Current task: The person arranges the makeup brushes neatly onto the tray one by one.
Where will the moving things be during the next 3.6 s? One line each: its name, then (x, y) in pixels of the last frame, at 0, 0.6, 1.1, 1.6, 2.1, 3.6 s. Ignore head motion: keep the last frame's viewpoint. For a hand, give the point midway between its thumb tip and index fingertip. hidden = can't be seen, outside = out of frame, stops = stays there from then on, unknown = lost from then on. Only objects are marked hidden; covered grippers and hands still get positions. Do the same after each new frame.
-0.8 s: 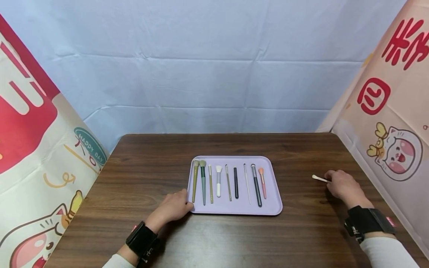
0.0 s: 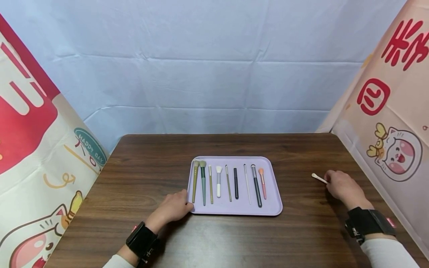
small white makeup brush: (323, 180) (320, 180) (314, 185) (303, 183) (293, 184) (271, 185)
right hand: (334, 183) (328, 182) (318, 182) (307, 185) (296, 184) (276, 186)

